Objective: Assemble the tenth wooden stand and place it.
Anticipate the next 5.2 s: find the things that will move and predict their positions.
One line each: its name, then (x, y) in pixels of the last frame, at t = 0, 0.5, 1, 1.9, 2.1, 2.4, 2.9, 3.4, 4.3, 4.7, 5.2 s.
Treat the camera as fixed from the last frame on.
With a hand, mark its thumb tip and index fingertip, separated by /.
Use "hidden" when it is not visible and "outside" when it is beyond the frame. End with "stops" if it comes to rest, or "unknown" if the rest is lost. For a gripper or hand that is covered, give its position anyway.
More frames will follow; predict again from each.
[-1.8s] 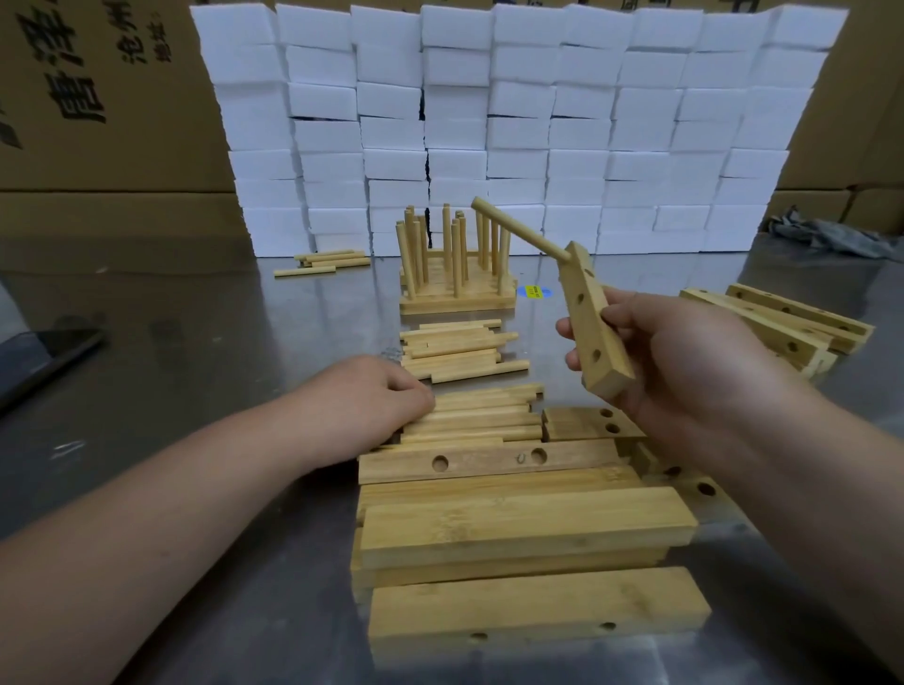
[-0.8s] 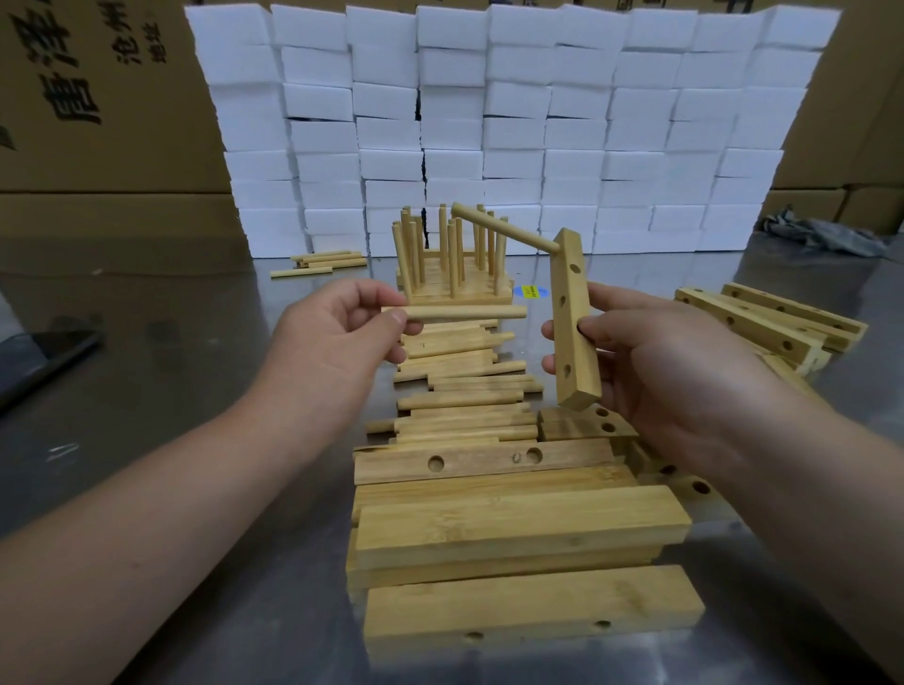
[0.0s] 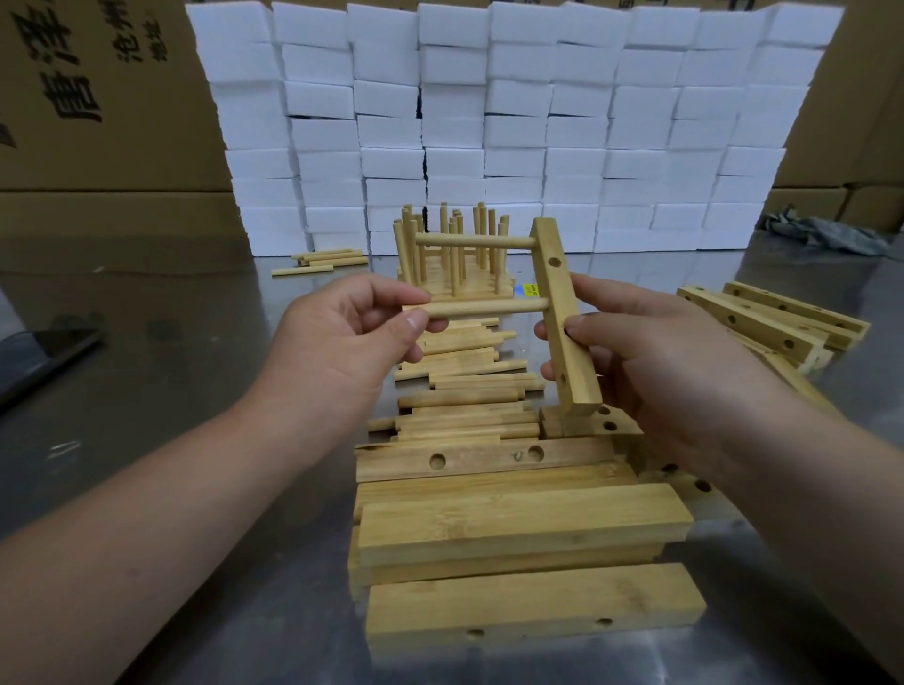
bamboo base bar with one peg: (564, 315) (549, 319) (547, 311) (583, 295) (584, 297) (593, 293) (605, 289) (591, 289) (583, 281) (578, 273) (588, 290)
thin wooden dowel: (476, 306) (468, 311) (469, 313) (510, 268) (509, 270) (511, 268) (522, 272) (509, 268) (498, 276) (490, 275) (507, 271)
thin wooden dowel: hidden hidden (456, 400) (459, 393) (490, 326) (509, 346) (535, 352) (529, 345) (534, 356) (529, 360) (529, 344)
left hand: (421, 307)/(435, 294) (425, 305)/(446, 285) (420, 308)/(442, 335) (437, 377)/(449, 381) (438, 332)/(457, 334) (458, 348)/(481, 341) (485, 354)/(515, 345) (498, 337)/(526, 335) (499, 348)/(503, 392) (505, 307)/(478, 401) (488, 299)/(504, 347)
right hand: (563, 323)/(537, 267) (547, 328)/(524, 258) (547, 333)/(529, 257) (585, 307)/(583, 254) (583, 307)/(583, 250) (595, 295)/(591, 248) (619, 288)/(603, 243) (606, 290)/(572, 243) (598, 288)/(557, 240) (596, 280)/(560, 229) (601, 291)/(569, 249)

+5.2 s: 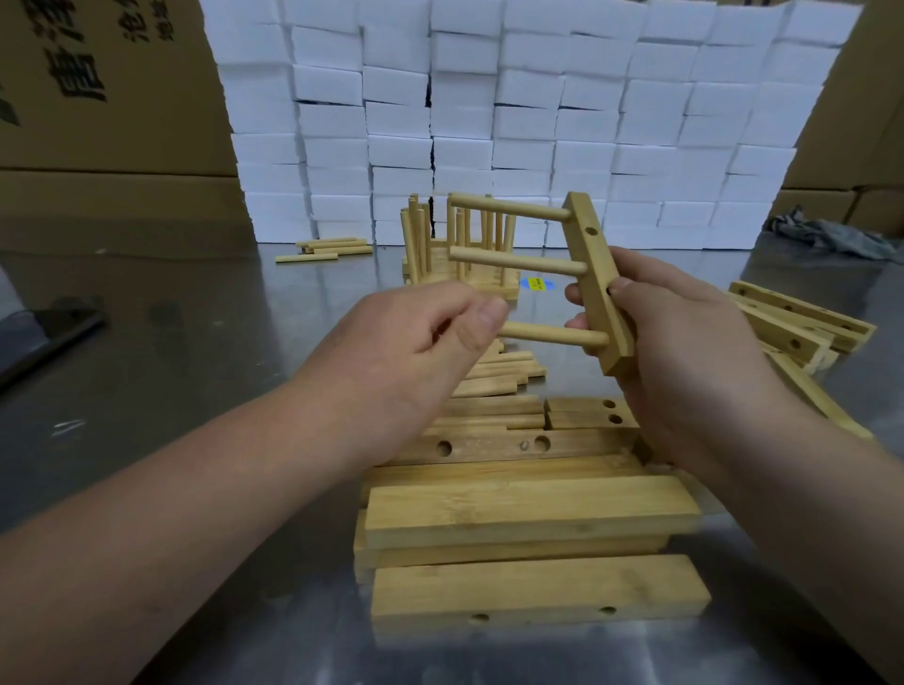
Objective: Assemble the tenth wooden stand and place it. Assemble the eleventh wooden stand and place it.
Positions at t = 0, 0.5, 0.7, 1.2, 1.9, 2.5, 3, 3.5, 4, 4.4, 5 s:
bamboo base bar with one peg: (599, 282) (596, 287) (594, 285) (605, 276) (553, 328) (375, 290) (419, 300) (451, 296) (480, 290) stops
thin wooden dowel: (517, 261) (514, 270) (512, 261) (519, 254) (525, 215) (363, 236) (419, 253) (443, 257) (475, 251) stops
thin wooden dowel: (540, 333) (538, 341) (537, 336) (554, 330) (667, 203) (305, 255) (369, 256) (393, 262) (427, 253) stops
left hand: (502, 286)/(513, 335) (495, 340)/(484, 358) (496, 337)/(470, 367) (516, 296)/(484, 348) (451, 332)/(474, 290) (334, 306)/(322, 291) (374, 304)/(361, 285) (391, 297)/(385, 293) (422, 290)/(414, 300) (422, 277)/(407, 265) (407, 339)/(421, 335)
right hand: (611, 284)/(581, 240) (608, 292)/(574, 267) (606, 289)/(564, 270) (613, 284)/(573, 253) (587, 300)/(544, 334) (607, 277)/(559, 301) (594, 284)/(552, 304) (590, 285)/(550, 302) (586, 284)/(548, 301) (581, 282)/(546, 301) (495, 541)/(441, 431)

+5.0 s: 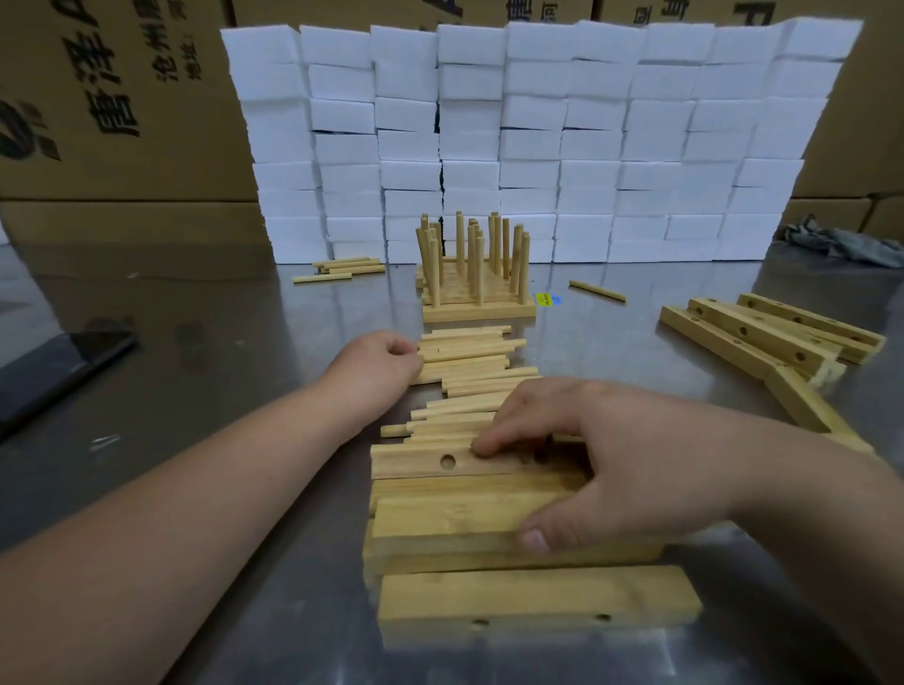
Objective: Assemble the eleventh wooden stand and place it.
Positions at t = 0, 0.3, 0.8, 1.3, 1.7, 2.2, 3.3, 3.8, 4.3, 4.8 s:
bamboo base bar with holes: (530, 520) (525, 517) (528, 392) (600, 339) (594, 342) (587, 343) (591, 346) (579, 354) (622, 334) (601, 335)
thin wooden dowel: (469, 350) (468, 353) (467, 353) (474, 274) (475, 286) (472, 285) (474, 291) (471, 293) (532, 259) (518, 255)
left hand: (416, 357)/(429, 353) (435, 376)/(435, 368) (417, 358)/(425, 364) (416, 282)/(441, 256) (431, 285)/(441, 264) (431, 280)/(442, 264) (447, 289)/(460, 295) (442, 286)/(458, 314) (446, 393)/(442, 406) (452, 382)/(459, 376)
right hand: (492, 550)/(445, 446) (493, 580)/(435, 472) (504, 395)/(484, 395) (591, 302)/(552, 309) (576, 309)/(544, 287) (564, 312)/(544, 284) (560, 315)/(535, 291) (551, 327)/(530, 287) (620, 315)/(589, 298) (600, 327)/(578, 286)

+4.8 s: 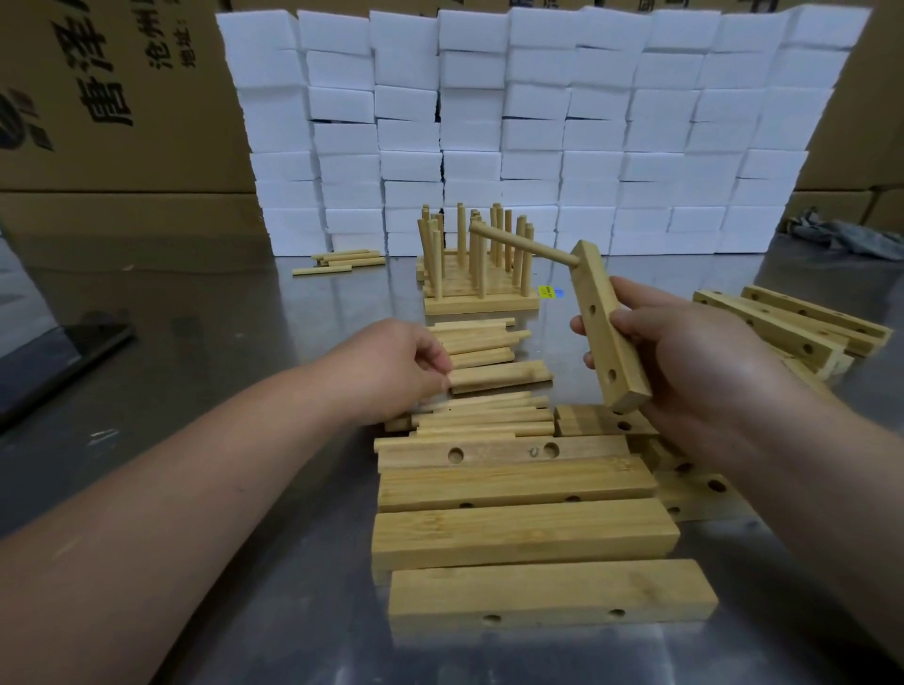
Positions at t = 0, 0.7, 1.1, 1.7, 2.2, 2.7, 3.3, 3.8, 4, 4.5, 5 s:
bamboo base bar with holes: (609, 326) (604, 320) (590, 318) (585, 314) (622, 291) (618, 315) (621, 291) (647, 278) (641, 279) (626, 266) (621, 274)
thin wooden dowel: (525, 244) (512, 243) (495, 241) (489, 239) (537, 216) (532, 240) (538, 225) (571, 198) (561, 202) (540, 181) (534, 200)
thin wooden dowel: (494, 373) (525, 312) (517, 302) (513, 310) (540, 277) (541, 279) (541, 267) (574, 244) (565, 248) (549, 241) (545, 259)
thin wooden dowel: hidden (505, 388) (505, 388) (505, 388) (505, 388) (503, 395) (505, 381) (567, 314) (575, 322) (574, 326) (572, 336)
left hand: (457, 374)/(464, 369) (477, 309)/(498, 290) (484, 293)/(507, 280) (486, 302)/(498, 329) (473, 290)/(487, 300) (472, 386)/(472, 392) (474, 356)/(476, 368) (503, 293)/(523, 295) (516, 306)/(555, 294) (540, 309)/(555, 307) (548, 317)/(556, 348)
right hand: (609, 318)/(586, 277) (603, 305)/(584, 259) (581, 301)/(564, 276) (571, 312)/(559, 248) (619, 282)/(609, 247) (619, 294)/(593, 279) (623, 306)/(598, 280) (650, 298)/(630, 259) (646, 297)/(623, 260) (635, 276)/(616, 239) (627, 282)/(617, 235)

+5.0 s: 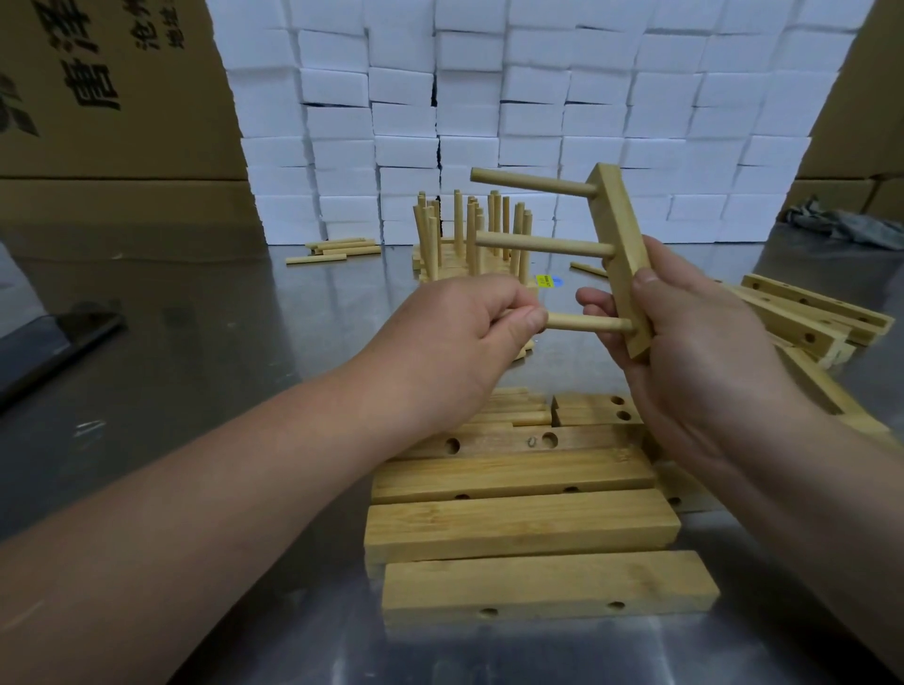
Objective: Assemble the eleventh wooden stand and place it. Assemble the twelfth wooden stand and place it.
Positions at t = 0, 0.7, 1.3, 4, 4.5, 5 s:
bamboo base bar with holes: (621, 260) (637, 271) (569, 286) (414, 263) stops
thin wooden dowel: (533, 182) (572, 176) (517, 155) (406, 221) stops
thin wooden dowel: (544, 244) (574, 213) (512, 209) (408, 223) stops
thin wooden dowel: (572, 322) (581, 261) (503, 275) (410, 229) stops
left hand: (547, 304)/(554, 335) (529, 253)/(519, 253) (605, 321)/(594, 330) (415, 263)/(404, 260) (383, 260)/(392, 271) (415, 328)/(428, 339)
right hand: (628, 268)/(618, 219) (639, 263)/(625, 265) (557, 290)/(544, 263) (554, 363)/(534, 277) (570, 363)/(504, 292) (485, 434)/(472, 375)

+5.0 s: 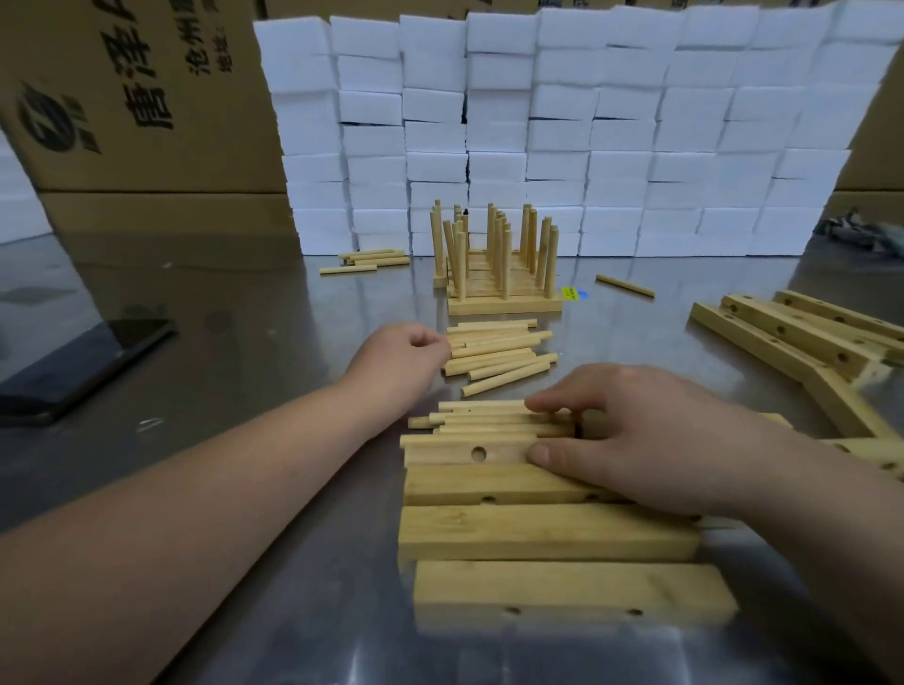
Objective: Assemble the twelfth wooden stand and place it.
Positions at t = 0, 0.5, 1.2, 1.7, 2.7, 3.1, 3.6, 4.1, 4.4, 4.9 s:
bamboo base bar with holes: (524, 452) (523, 454) (520, 458) (531, 452) (540, 458) (642, 341) (610, 356) (612, 356) (609, 358) (584, 348)
thin wooden dowel: (494, 346) (494, 346) (487, 357) (473, 338) (468, 332) (443, 281) (474, 297) (480, 301) (480, 307) (471, 306)
left hand: (443, 339)/(456, 351) (455, 366)/(462, 369) (462, 363)/(460, 374) (439, 331)/(438, 328) (434, 327)/(436, 327) (393, 280)/(397, 280) (431, 294)/(435, 289) (443, 303)/(445, 298) (450, 311)/(480, 292) (453, 302)/(464, 315)
right hand: (511, 445)/(499, 388) (516, 445)/(509, 455) (508, 504)/(471, 439) (507, 499)/(500, 442) (525, 459)/(530, 454) (620, 297)/(606, 303) (573, 343)/(551, 294) (586, 342)/(545, 299) (583, 355)/(540, 324) (574, 333)/(536, 293)

